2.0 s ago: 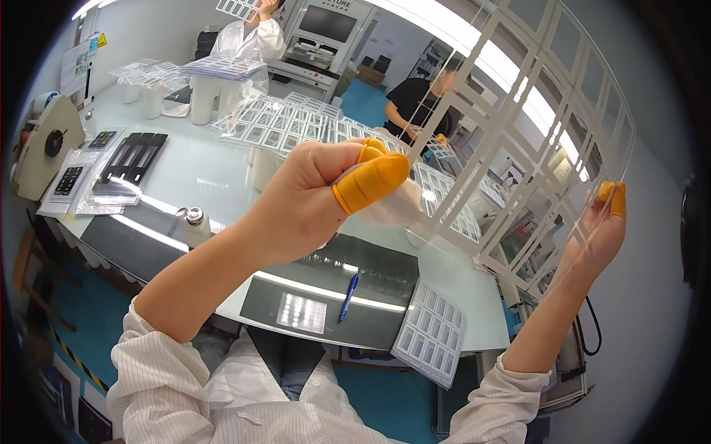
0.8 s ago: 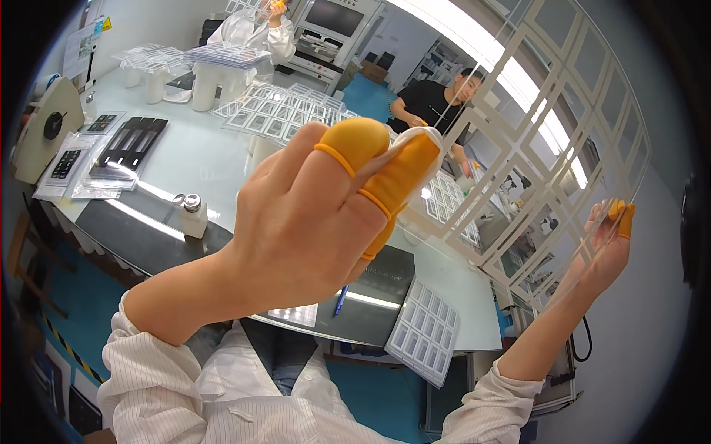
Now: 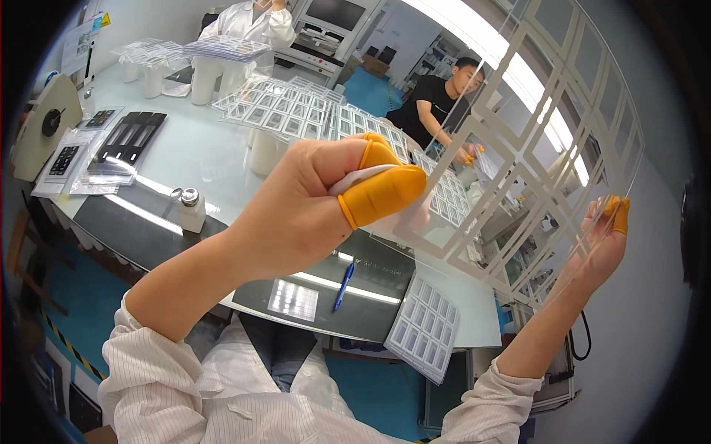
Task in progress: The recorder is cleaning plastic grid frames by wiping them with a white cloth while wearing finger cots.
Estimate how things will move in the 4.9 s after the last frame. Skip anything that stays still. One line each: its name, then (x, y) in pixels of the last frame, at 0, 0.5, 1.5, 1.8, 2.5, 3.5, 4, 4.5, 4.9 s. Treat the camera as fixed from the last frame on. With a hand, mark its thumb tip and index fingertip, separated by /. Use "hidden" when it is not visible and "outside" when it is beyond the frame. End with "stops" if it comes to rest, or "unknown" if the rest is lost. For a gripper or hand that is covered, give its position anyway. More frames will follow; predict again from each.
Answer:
clear plastic grid sheet: (539, 161) (540, 166) (544, 164) (542, 163) (511, 183) (506, 185) (484, 224) (470, 246) (487, 250)
white wiping cloth: (361, 178) (356, 178) (379, 167) (345, 171) (364, 174) (362, 158) (341, 224) (339, 229) (342, 234)
left hand: (410, 192)/(405, 203) (397, 188)/(386, 190) (362, 205)/(372, 166) (363, 186)/(355, 159) (384, 203)/(379, 172) (391, 194)/(394, 143) (366, 245)/(366, 222) (354, 247)/(352, 225) (352, 237)/(344, 224)
right hand: (624, 208)/(613, 200) (625, 210)/(614, 203) (627, 211)/(616, 202) (628, 211)/(616, 205) (601, 235)/(596, 221) (597, 240)/(590, 227) (574, 279)/(575, 265) (569, 296)/(572, 280) (564, 297)/(565, 281)

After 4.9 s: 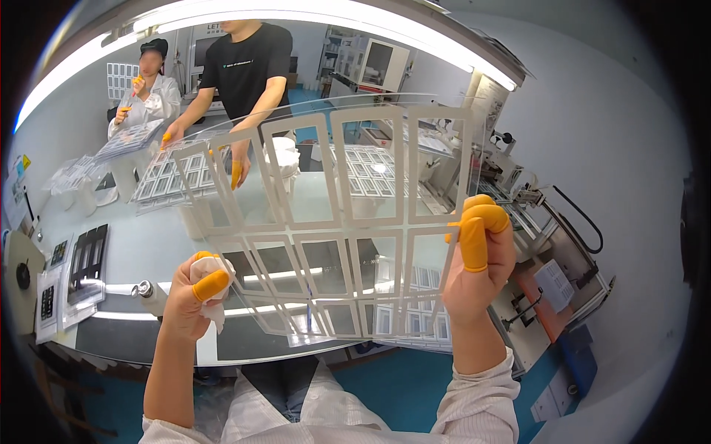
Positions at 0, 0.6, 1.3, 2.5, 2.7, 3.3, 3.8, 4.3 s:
clear plastic grid sheet: (328, 233) (349, 171) (339, 120) (250, 74) (262, 89) (263, 158) (280, 146) (282, 159)
white wiping cloth: (213, 277) (207, 280) (312, 306) (280, 293) (264, 290) (205, 276) (272, 188) (267, 237)
left hand: (216, 278)/(217, 266) (191, 262)/(204, 258) (331, 316)/(309, 306) (309, 305)/(287, 288) (298, 293)/(267, 284) (266, 249)/(256, 253) (269, 167)/(276, 176) (273, 218)/(271, 237)
right hand: (475, 236)/(471, 215) (524, 168)/(516, 152) (516, 89)/(507, 74) outside outside (271, 131)/(275, 119) (354, 342)/(352, 336) (373, 329)/(384, 313)

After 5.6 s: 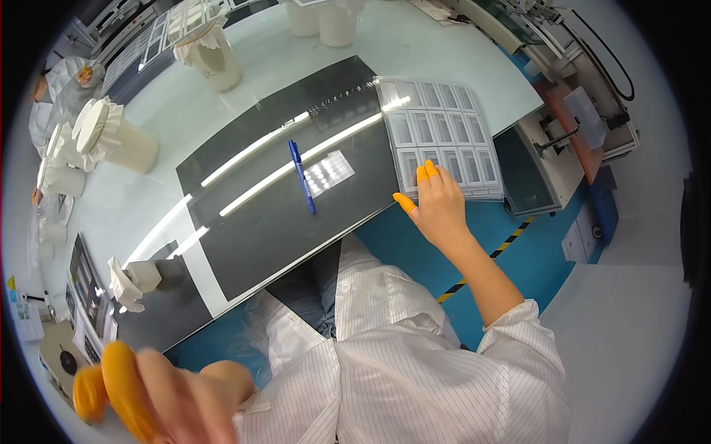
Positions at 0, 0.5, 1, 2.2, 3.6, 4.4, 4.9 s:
clear plastic grid sheet: (440, 138) (440, 138) (438, 136) (281, 248) (282, 298) (250, 250) (261, 196)
transparent protective film: hidden hidden hidden hidden (244, 260) (302, 324) (261, 371)
right hand: (409, 202)/(421, 173) (402, 198)/(417, 174) (408, 191)/(423, 180) (347, 220)/(333, 201) (322, 259)/(307, 239) (277, 185)/(268, 183) (319, 105)/(302, 106)

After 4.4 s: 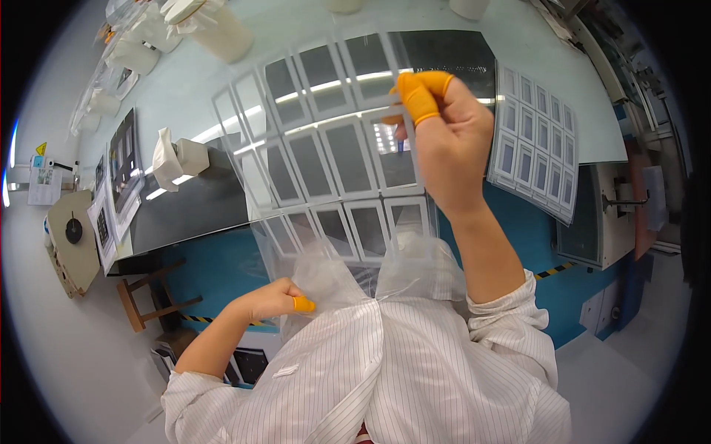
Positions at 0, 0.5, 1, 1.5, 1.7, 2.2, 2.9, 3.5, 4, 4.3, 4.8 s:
clear plastic grid sheet: (328, 161) (356, 116) (343, 143) (361, 144) (342, 125) (309, 31) (343, 126) (365, 72) (347, 122) (360, 108) (355, 40)
transparent protective film: (339, 261) (266, 295) (278, 291) (216, 293) (216, 293) (216, 293) hidden hidden hidden hidden hidden
transparent protective film: hidden hidden hidden hidden hidden hidden hidden hidden (76, 47) (66, 84) (80, 354)
left hand: (311, 307)/(295, 316) (274, 336)/(268, 331) (289, 339)/(296, 332) (249, 227)/(270, 215) (231, 235)/(247, 213) (353, 228)/(320, 242) (165, 87)/(97, 104) (203, 76)/(104, 60) (173, 25)/(104, 54) (191, 44)/(128, 51) (291, 199)/(283, 216)
right hand: (401, 98)/(392, 93) (467, 48)/(447, 42) (463, 46)/(437, 49) (492, 78)/(472, 88) (466, 52)/(458, 43) (259, 68)/(278, 59) (383, 151)/(414, 150) (423, 13)/(453, 7) (391, 98)/(426, 89) (410, 61)/(442, 56) unknown

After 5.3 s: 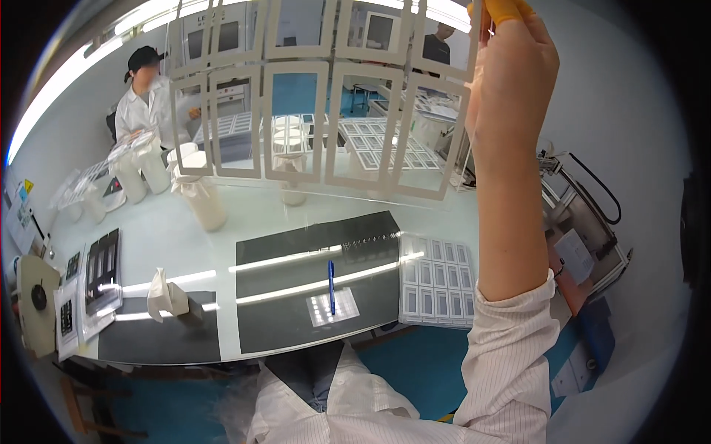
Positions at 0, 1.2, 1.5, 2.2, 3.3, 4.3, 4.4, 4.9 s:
white wiping cloth: (160, 294) (160, 294) (162, 284) (145, 303) (255, 223) (391, 203) (379, 212) (354, 263)
clear plastic grid sheet: (317, 61) (319, 77) (328, 82) (288, 106) (192, 66) (168, 79) (150, 94) (170, 88)
transparent protective film: (239, 405) (196, 432) (196, 432) (196, 432) hidden hidden hidden hidden
left hand: (212, 405)/(221, 421) (217, 382)/(216, 380) (158, 288)/(152, 289) (119, 279)/(122, 274) (227, 297)/(206, 247) (320, 277)/(337, 221) (343, 275)/(337, 252) (317, 313)/(333, 268)
right hand: outside (465, 8)/(474, 4) (489, 18)/(480, 9) (422, 41)/(419, 18) unknown

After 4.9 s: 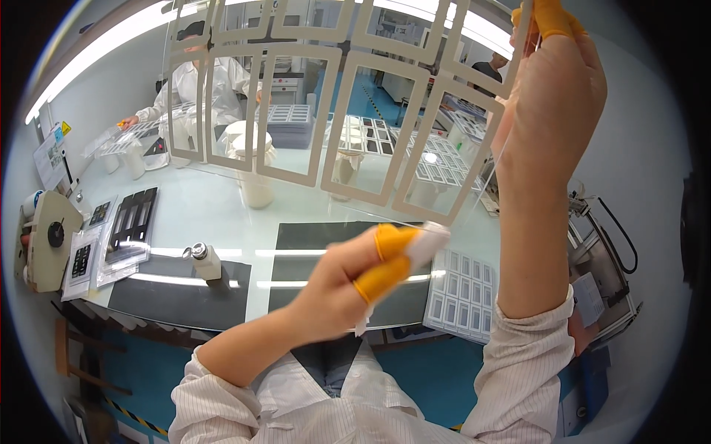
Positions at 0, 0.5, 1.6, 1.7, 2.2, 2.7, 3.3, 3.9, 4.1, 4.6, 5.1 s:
white wiping cloth: (424, 244) (379, 250) (416, 242) (412, 253) (443, 318) (421, 182) (440, 220) (216, 256) (227, 233) (278, 187) (293, 206)
clear plastic grid sheet: (328, 61) (322, 79) (344, 92) (347, 93) (354, 101) (355, 107) (348, 115) (382, 110) (423, 85) (456, 90) (452, 105)
left hand: (397, 275)/(419, 239) (360, 244)/(390, 227) (401, 240)/(426, 217) (399, 257)/(425, 238) (414, 331)/(437, 323) (401, 248)/(430, 196) (418, 266)/(413, 264) (220, 291)/(201, 260) (216, 264)/(200, 240) (244, 226)/(247, 206) (236, 211)/(269, 165)
right hand: outside (521, 6)/(493, 4) (514, 43)/(498, 52) (516, 43)/(500, 52) (527, 92)/(526, 64) (526, 96)/(519, 75) (518, 111)/(510, 98) (552, 104)/(546, 95) (586, 100)/(575, 94) (589, 99)/(574, 93) (581, 105)/(565, 98)

